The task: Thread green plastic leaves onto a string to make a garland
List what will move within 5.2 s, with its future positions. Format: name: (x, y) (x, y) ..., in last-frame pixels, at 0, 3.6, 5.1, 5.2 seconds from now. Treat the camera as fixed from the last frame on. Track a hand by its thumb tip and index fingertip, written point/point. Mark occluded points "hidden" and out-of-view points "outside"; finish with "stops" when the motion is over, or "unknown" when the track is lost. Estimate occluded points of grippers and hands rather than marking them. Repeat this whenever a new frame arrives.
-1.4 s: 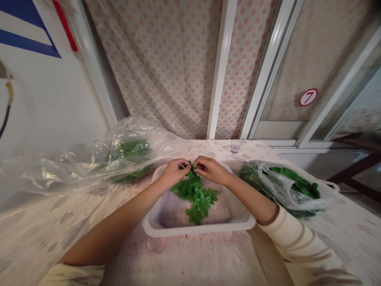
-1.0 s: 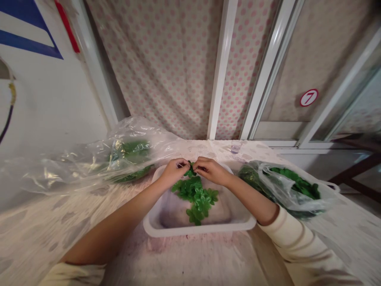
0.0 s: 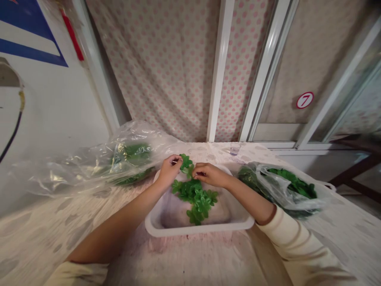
green plastic leaf piece: (185, 163) (186, 174) (193, 177) (194, 176)
left hand: (184, 159)/(183, 160) (185, 173)/(186, 173) (193, 176)/(192, 178) (193, 176)/(193, 178)

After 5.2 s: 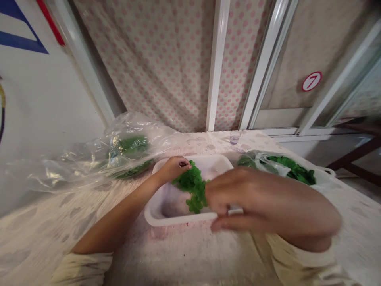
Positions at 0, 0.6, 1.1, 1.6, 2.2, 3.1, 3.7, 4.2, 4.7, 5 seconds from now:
green plastic leaf piece: (192, 168) (189, 166) (187, 165) (186, 163) (185, 159) stops
left hand: (191, 168)/(191, 170) (189, 163)/(189, 166) (187, 159)/(188, 165) (183, 158)/(188, 160) (182, 159)/(186, 157) (183, 161)/(185, 158) stops
right hand: (210, 231)/(235, 230) (189, 163)/(189, 162) (191, 162)/(190, 162) (191, 160)/(190, 161) (192, 162)/(191, 163) (193, 168)/(191, 170) (193, 173)/(194, 175) (193, 171)/(199, 171) stops

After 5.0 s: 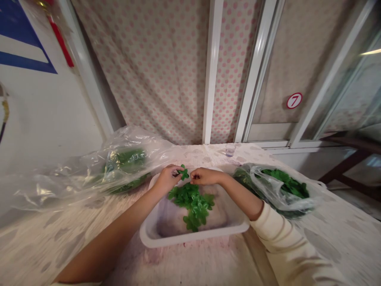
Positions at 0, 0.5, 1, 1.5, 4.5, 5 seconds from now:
green plastic leaf piece: (183, 172) (184, 173) (185, 170) (185, 172) (171, 160) (172, 159)
left hand: (183, 175)/(185, 171) (183, 175)/(185, 172) (185, 173)/(185, 170) (185, 172)/(186, 170) (171, 171)/(171, 170) (173, 172)/(176, 159)

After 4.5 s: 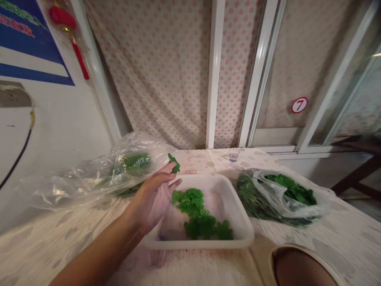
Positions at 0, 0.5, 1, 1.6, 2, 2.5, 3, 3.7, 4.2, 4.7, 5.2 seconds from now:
green plastic leaf piece: (174, 164) (175, 163) (181, 166) (188, 173) (188, 174) (188, 174) (188, 175) (189, 175) (190, 175) (190, 175) (191, 179)
left hand: (174, 174)/(174, 173) (176, 174)/(178, 163) (178, 168)/(181, 167) (177, 167)/(189, 172) (180, 171)/(187, 174) (180, 172)/(186, 173) (179, 172)/(187, 174) (179, 170)/(187, 174) (179, 170)/(188, 173) (179, 170)/(188, 173) (182, 173)/(191, 171)

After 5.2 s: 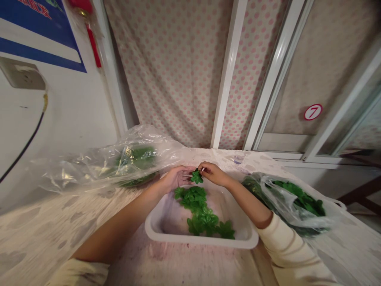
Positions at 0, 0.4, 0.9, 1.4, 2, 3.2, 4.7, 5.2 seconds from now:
green plastic leaf piece: (196, 176) (197, 178) (199, 178) (198, 177) (195, 181) (197, 183) (192, 170) (189, 166)
left hand: (188, 170)/(197, 169) (189, 172)/(196, 173) (190, 169)/(198, 172) (192, 171)/(197, 173) (194, 171)/(196, 175) (198, 181)/(196, 182) (192, 171)/(191, 167) (190, 170)/(189, 164)

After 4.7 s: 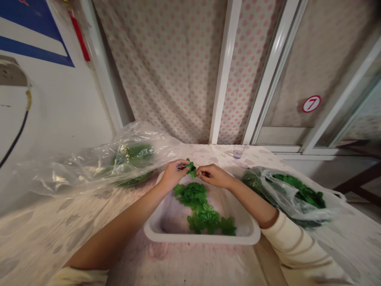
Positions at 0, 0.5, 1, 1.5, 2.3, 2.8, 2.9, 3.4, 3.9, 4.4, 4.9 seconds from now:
left hand: (190, 169)/(190, 164) (188, 167)/(188, 161) (188, 164)/(184, 156) (191, 165)/(188, 161) (192, 167)/(189, 162) (192, 167)/(189, 162) (192, 167)/(189, 162) (191, 167)/(189, 162) (192, 168)/(189, 162) (192, 168)/(189, 163) (196, 172)/(194, 167)
right hand: (199, 177)/(197, 179) (200, 178)/(196, 179) (200, 181)/(197, 183) (201, 170)/(195, 161) (201, 172)/(194, 160) (202, 172)/(194, 160) (202, 172)/(194, 160) (201, 173)/(193, 162) (201, 172)/(194, 160) (201, 172)/(193, 162) (200, 171)/(197, 167)

